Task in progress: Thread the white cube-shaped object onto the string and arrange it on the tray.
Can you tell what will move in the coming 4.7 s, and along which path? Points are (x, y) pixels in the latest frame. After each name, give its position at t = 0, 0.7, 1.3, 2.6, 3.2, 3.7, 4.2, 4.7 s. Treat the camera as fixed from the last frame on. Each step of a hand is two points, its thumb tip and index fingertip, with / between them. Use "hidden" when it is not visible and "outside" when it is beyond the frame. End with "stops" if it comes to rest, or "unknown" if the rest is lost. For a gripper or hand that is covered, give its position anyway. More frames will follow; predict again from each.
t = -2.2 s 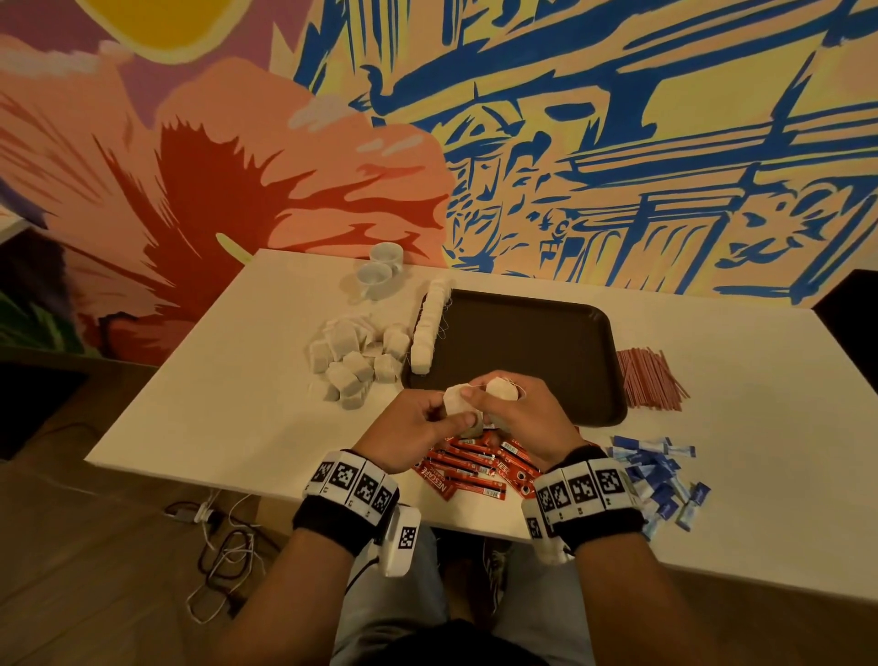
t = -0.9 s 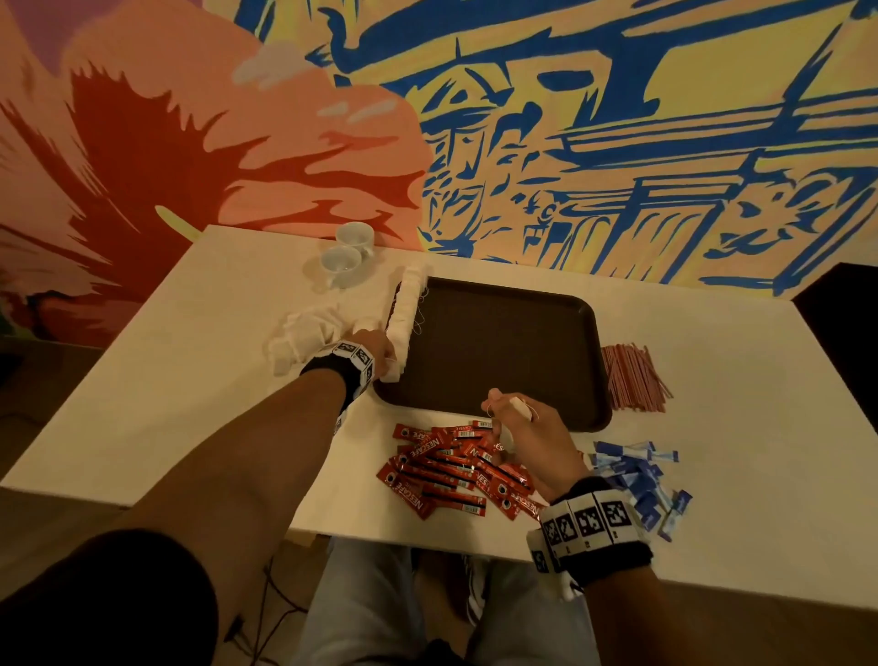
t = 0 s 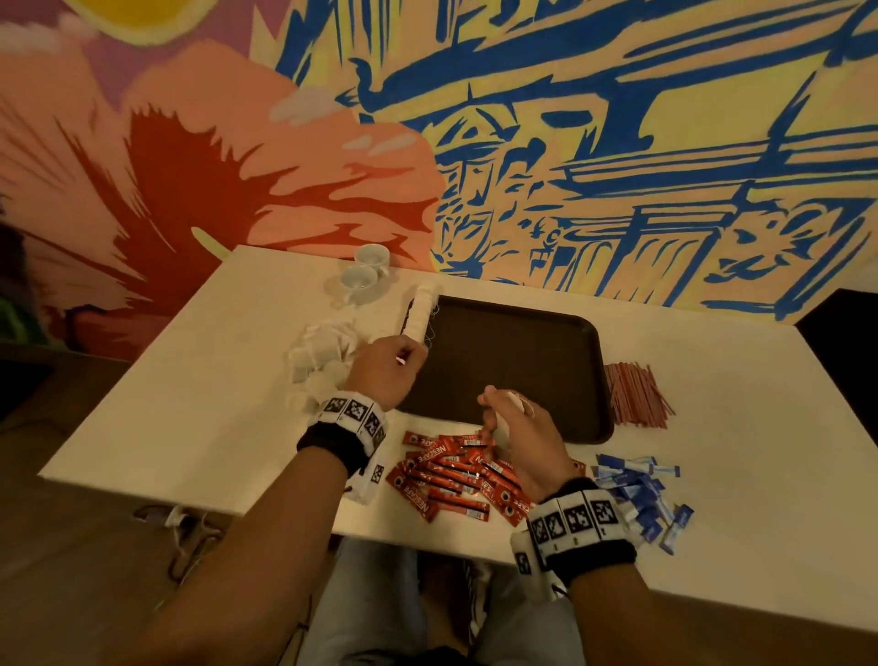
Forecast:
white tea bag: (514, 402) (477, 409) (452, 413) (402, 385) (403, 387) hidden hidden hidden
white tea bag: hidden hidden (498, 434) (524, 430) (526, 435) (521, 434) (517, 424) (501, 412)
left hand: (423, 349)/(422, 356) (458, 431)/(458, 413) (456, 431)/(444, 435) (398, 375)/(396, 373) (395, 366)/(393, 350) (404, 390)/(411, 391) (427, 375)/(428, 363) (493, 406)/(499, 390)
right hand: (486, 388)/(474, 400) (470, 417)/(457, 409) (497, 389)/(474, 409) (523, 393)/(503, 405) (525, 395)/(505, 407) (528, 391)/(498, 408) (520, 406)/(496, 399) (507, 401)/(481, 420)

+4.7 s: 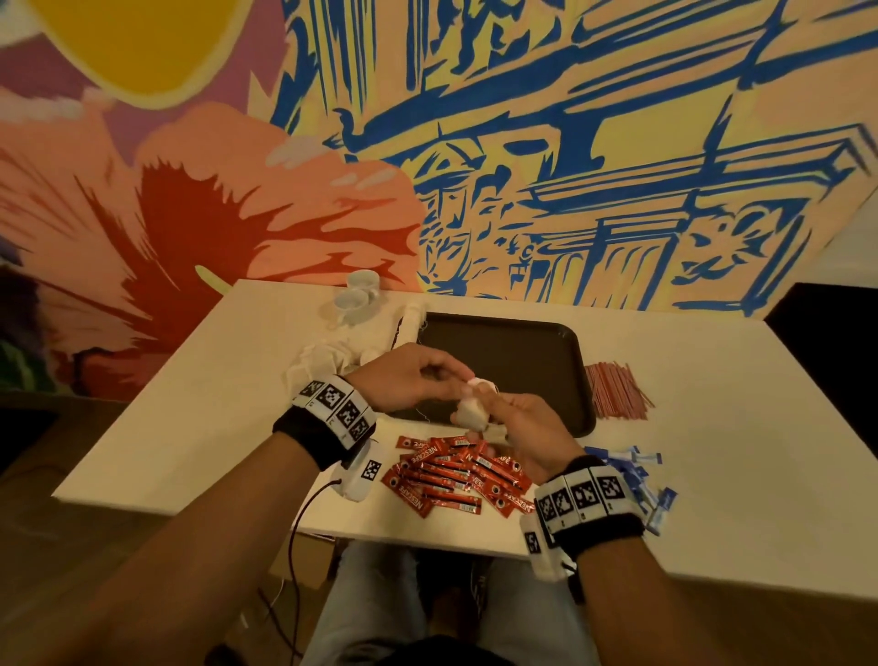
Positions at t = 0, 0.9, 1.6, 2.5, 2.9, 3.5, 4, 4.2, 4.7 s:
white tea bag: (477, 395) (466, 394) (445, 279) (435, 314) stops
white tea bag: (469, 416) hidden hidden (508, 339) (496, 336) (482, 339) (458, 355) (443, 357) (465, 378)
left hand: (469, 389)/(474, 377) (459, 379)/(463, 374) (440, 266)/(440, 266) (432, 305)/(438, 304) (428, 301)/(439, 300) (465, 298)/(469, 291) (460, 342)/(461, 341) (444, 337)/(445, 337) (446, 377)/(466, 372)
right hand: (481, 383)/(461, 405) (477, 394)/(468, 408) (499, 352)/(492, 335) (503, 322)/(489, 327) (492, 317)/(478, 324) (489, 299)/(465, 320) (474, 309)/(432, 328) (463, 327)/(434, 347) (487, 369)/(460, 365)

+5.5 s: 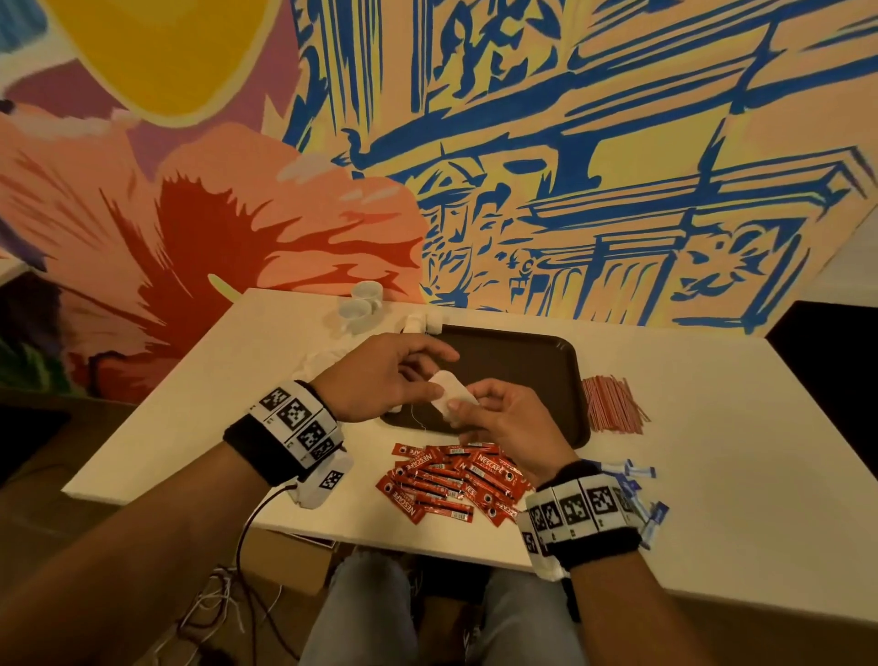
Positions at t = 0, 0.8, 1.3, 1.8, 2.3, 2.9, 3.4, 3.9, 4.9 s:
white tea bag: (451, 394) hidden hidden hidden (432, 330) stops

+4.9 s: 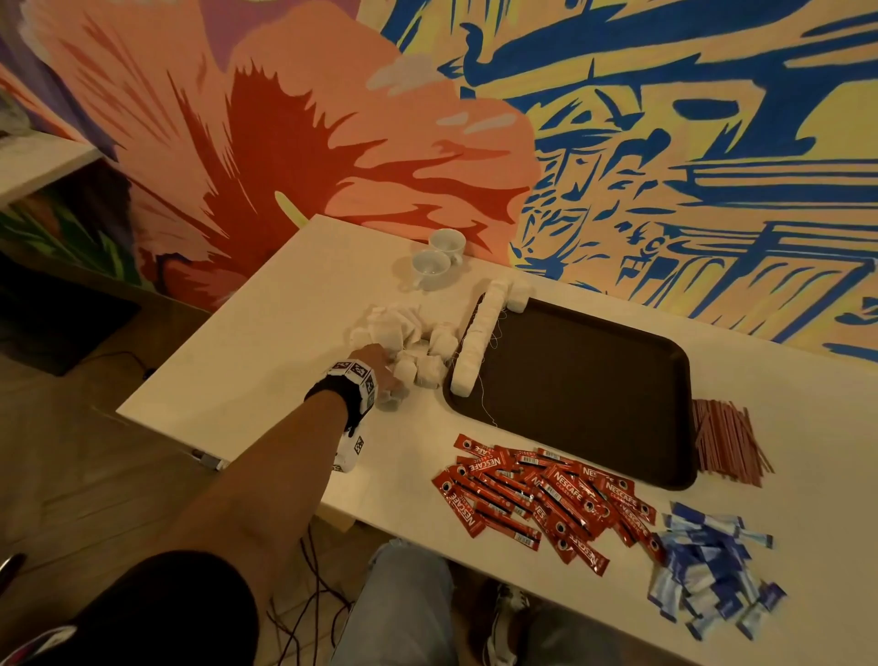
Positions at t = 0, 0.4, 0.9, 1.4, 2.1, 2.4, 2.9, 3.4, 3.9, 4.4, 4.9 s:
bunch of white tea bags: hidden hidden hidden hidden (623, 337) (611, 341) (602, 426) (621, 416) (671, 435) (616, 415) (584, 343)
white tea bag: hidden hidden hidden hidden hidden hidden hidden (583, 387) (555, 401) (564, 401) (539, 313)

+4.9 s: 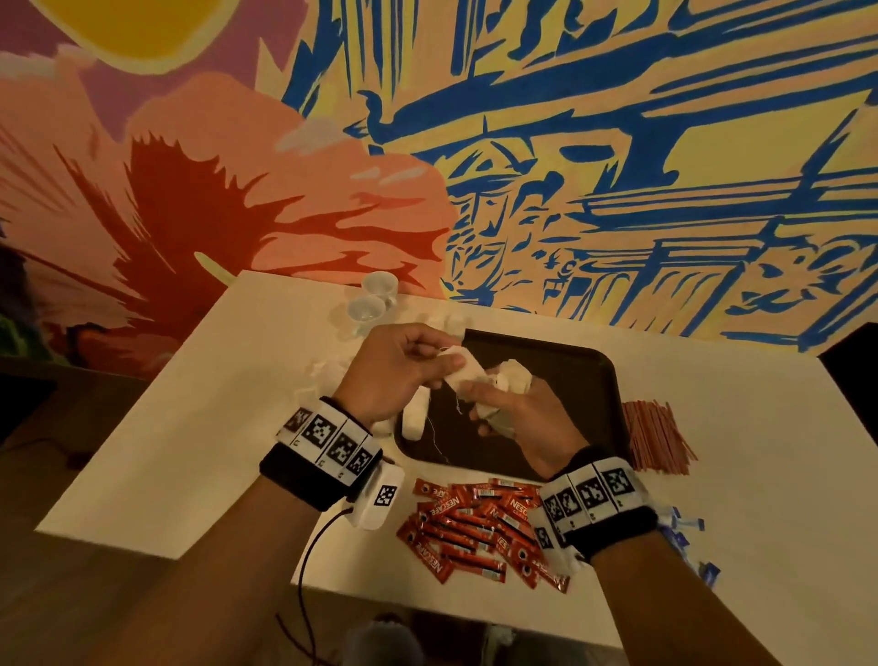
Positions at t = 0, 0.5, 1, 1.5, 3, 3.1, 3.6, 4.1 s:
bunch of white tea bags: (509, 390) (503, 336) (559, 334) (538, 307) (521, 288) (513, 284) (505, 320) (527, 319)
white tea bag: (465, 369) (454, 339) (450, 278) (460, 315) hidden hidden hidden hidden
white tea bag: hidden hidden hidden hidden (492, 277) (486, 274) (462, 308) (478, 316)
left hand: (458, 361)/(457, 347) (443, 323)/(452, 316) (437, 263)/(444, 260) (455, 301)/(459, 303) (481, 255)/(482, 269) (484, 267)/(481, 273) (450, 283)/(459, 282) (462, 305)/(470, 302)
right hand: (464, 385)/(469, 380) (457, 340)/(458, 332) (531, 311)/(526, 322) (515, 302)/(517, 296) (496, 272)/(494, 277) (490, 267)/(484, 274) (465, 316)/(470, 318) (482, 322)/(491, 324)

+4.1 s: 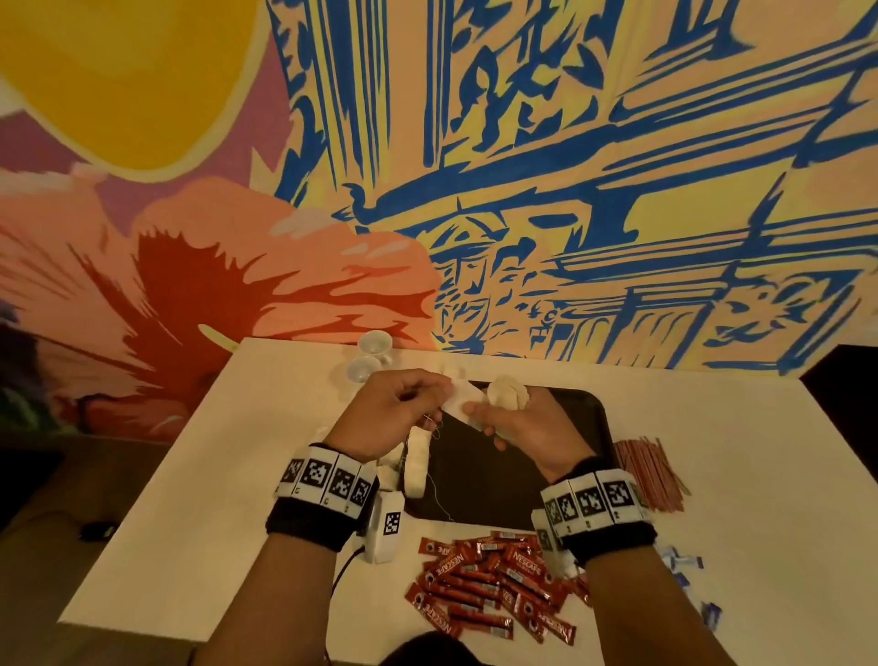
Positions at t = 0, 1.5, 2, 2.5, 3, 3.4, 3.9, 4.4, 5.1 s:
bunch of white tea bags: (506, 397) (546, 401) (540, 387) (538, 388) (529, 373) (538, 359) (552, 368) (561, 371) (558, 365)
white tea bag: (462, 400) (455, 354) (451, 381) (449, 385) (451, 393) stops
white tea bag: hidden hidden hidden hidden hidden (519, 362) (524, 370) (534, 380) (478, 343)
left hand: (447, 390)/(454, 387) (441, 348)/(442, 352) (443, 380)/(451, 384) (438, 375)/(450, 375) (485, 338)/(487, 338) (514, 347)/(511, 348) (513, 354)/(514, 348) (522, 364)/(518, 354) (470, 329)/(470, 325)
right hand: (466, 403)/(475, 403) (531, 388)/(525, 410) (527, 377)/(517, 396) (525, 379)/(515, 399) (523, 350)/(500, 366) (522, 336)/(509, 348) (523, 379)/(525, 383) (530, 372)/(527, 379) (553, 331)/(529, 356)

